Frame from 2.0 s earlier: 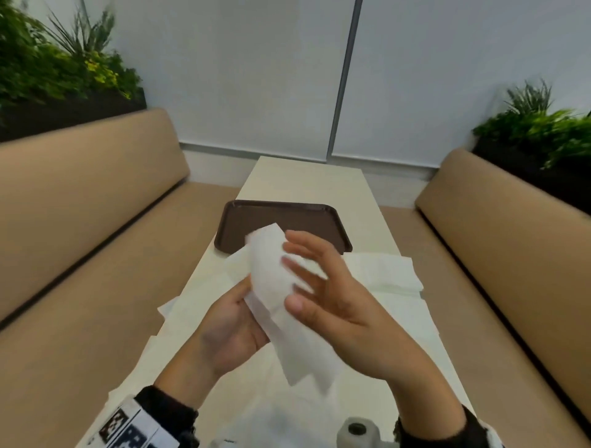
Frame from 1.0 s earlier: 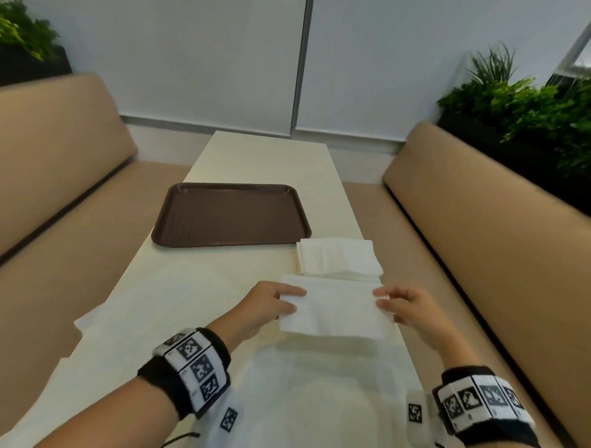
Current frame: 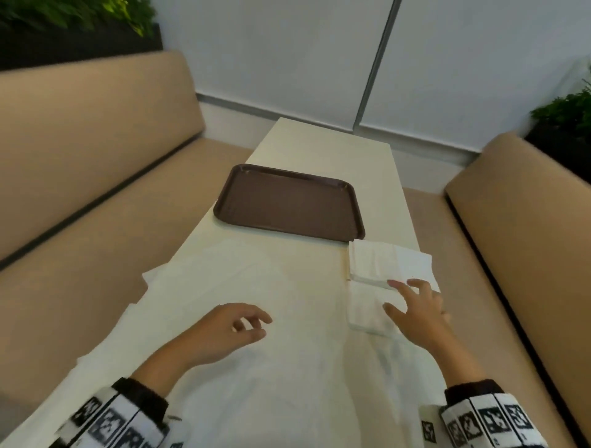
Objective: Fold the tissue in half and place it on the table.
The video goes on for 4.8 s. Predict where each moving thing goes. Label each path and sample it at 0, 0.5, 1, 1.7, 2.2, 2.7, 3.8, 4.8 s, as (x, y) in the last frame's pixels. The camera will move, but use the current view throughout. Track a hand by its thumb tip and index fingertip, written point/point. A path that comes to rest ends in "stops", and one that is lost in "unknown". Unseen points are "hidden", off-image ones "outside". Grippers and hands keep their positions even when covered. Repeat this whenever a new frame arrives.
white paper tissue: hidden (216, 282) (216, 282) (204, 278) (240, 233) (289, 339) (393, 322) (386, 307)
left hand: (265, 329)/(274, 324) outside outside outside (142, 314)/(183, 260) (245, 307)/(197, 211) (347, 295)/(365, 295) (252, 324)/(262, 318)
right hand: (383, 302)/(388, 280) (190, 347)/(203, 304) (184, 334)/(205, 308) (207, 287)/(207, 291) (293, 233)/(280, 232) (362, 324)/(375, 279) (441, 326)/(434, 310) (364, 312)/(366, 291)

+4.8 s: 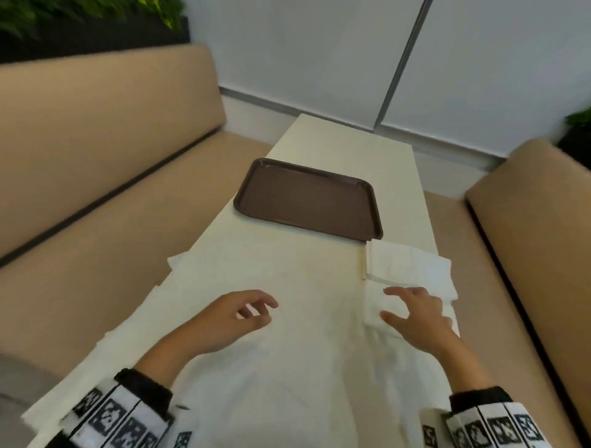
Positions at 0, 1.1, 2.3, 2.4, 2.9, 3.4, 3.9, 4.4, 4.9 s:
white paper tissue: hidden (265, 261) (341, 362) (335, 369) (336, 362) (418, 298) (407, 314) (403, 320) (403, 320)
left hand: (270, 315)/(281, 310) outside/(7, 363) (260, 345)/(293, 302) (253, 351)/(288, 309) (292, 308)/(282, 302) (372, 285)/(381, 277) (368, 304)/(369, 288) (311, 291)/(321, 286) (34, 392)/(43, 372)
right hand: (381, 312)/(384, 292) (274, 240)/(281, 234) (432, 359)/(417, 341) (426, 357)/(413, 345) (408, 368)/(409, 355) (458, 312)/(459, 293) (438, 330)/(443, 311) (408, 306)/(416, 287) (221, 414)/(231, 350)

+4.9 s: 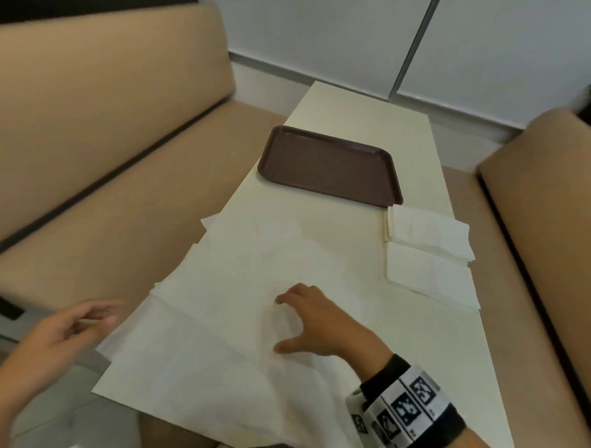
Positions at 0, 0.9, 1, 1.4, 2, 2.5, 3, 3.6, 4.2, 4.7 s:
white paper tissue: (286, 346) (285, 301) (300, 261) (377, 218) (387, 276) (400, 269) (423, 289) (431, 274) stops
left hand: (111, 325)/(113, 310) (147, 296)/(151, 283) (193, 288)/(195, 252) (334, 237)/(309, 167) (337, 234)/(338, 224) (350, 235)/(340, 237) (382, 270)/(399, 258) (398, 264)/(399, 250) (258, 279)/(269, 274) (122, 317)/(133, 306)
right hand: (273, 347)/(275, 297) (293, 288)/(294, 297) (324, 245)/(325, 258) (454, 216)/(443, 226) (460, 274)/(469, 242) (447, 278)/(454, 283) (458, 300)/(458, 285) (460, 285)/(462, 275) (348, 259)/(346, 246) (245, 286)/(263, 255)

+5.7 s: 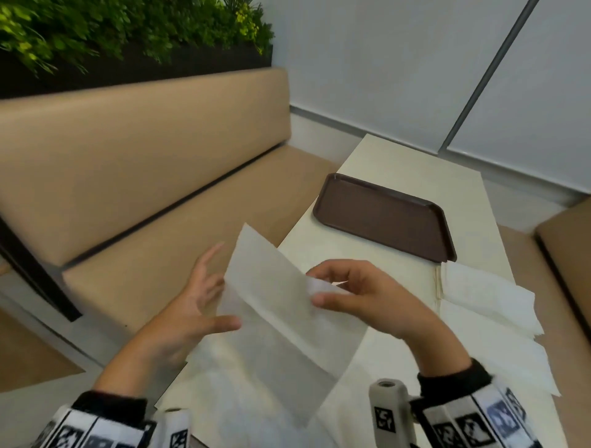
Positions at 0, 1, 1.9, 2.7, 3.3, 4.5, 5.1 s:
white paper tissue: (286, 323) (467, 330) (481, 375) (503, 341) (555, 354) stops
white paper tissue: hidden hidden hidden hidden hidden (364, 335) (414, 336)
left hand: (246, 327)/(231, 246) (422, 265)/(428, 251) (423, 307)/(437, 303) (448, 323)/(455, 311) (329, 315)/(338, 309) (258, 321)/(279, 270) (367, 286)/(399, 292)
right hand: (310, 300)/(304, 290) (535, 367)/(587, 302) (538, 370)/(553, 375) (532, 362)/(533, 349) (403, 401)/(388, 364) (382, 271)/(355, 268) (451, 269)/(454, 295)

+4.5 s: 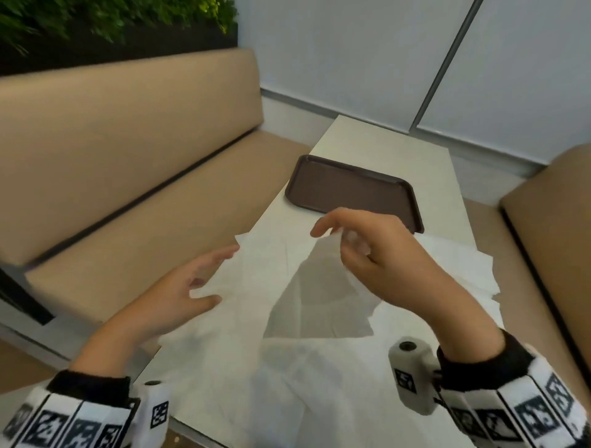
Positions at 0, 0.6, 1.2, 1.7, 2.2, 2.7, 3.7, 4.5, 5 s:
white paper tissue: (319, 296) (384, 293) (389, 308) (410, 308) (435, 307) (479, 280) (477, 298) stops
white paper tissue: hidden hidden hidden hidden hidden hidden hidden (303, 335) (369, 258)
left hand: (226, 298)/(242, 246) (322, 251)/(355, 256) (344, 282)/(334, 259) (340, 286)/(331, 268) (345, 268)/(341, 271) (429, 276)/(437, 259) (286, 308)/(295, 300) (181, 317)/(183, 305) (334, 261)/(330, 239)
right hand: (336, 236)/(311, 235) (404, 232)/(410, 257) (440, 309)/(444, 262) (447, 312)/(447, 288) (472, 320)/(473, 328) (507, 300)/(509, 291) (350, 277)/(349, 265) (312, 286)/(310, 286) (407, 196)/(404, 191)

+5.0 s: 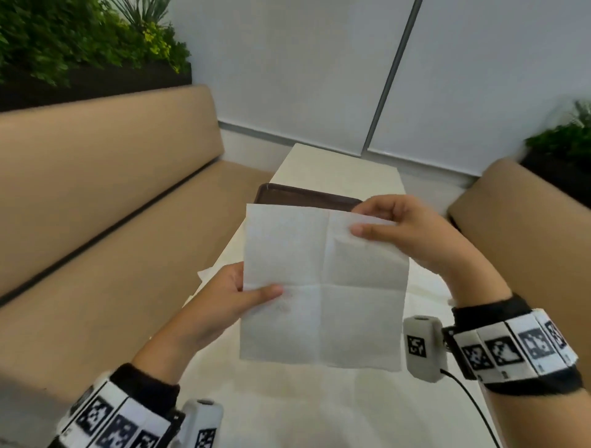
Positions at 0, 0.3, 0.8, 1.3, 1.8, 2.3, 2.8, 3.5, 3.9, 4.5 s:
white paper tissue: (323, 286) (336, 294) (339, 323) (346, 346) (419, 303) (416, 315) (420, 316) stops
white paper tissue: hidden hidden hidden hidden hidden hidden hidden (232, 320) (232, 320) (235, 333)
left hand: (289, 295)/(287, 271) (304, 277)/(304, 274) (294, 296)/(297, 290) (310, 310)/(311, 311) (388, 293)/(389, 281) (390, 308)/(386, 290) (233, 335)/(238, 328) (127, 369)/(142, 355) (141, 366)/(150, 353) (220, 360)/(215, 317)
right hand: (350, 226)/(348, 220) (375, 334)/(369, 276) (400, 322)/(394, 328) (401, 357)/(398, 348) (454, 308)/(453, 296) (455, 319)/(442, 306) (308, 297)/(308, 289) (258, 345)/(255, 312) (260, 336)/(261, 335) (258, 334)/(259, 326)

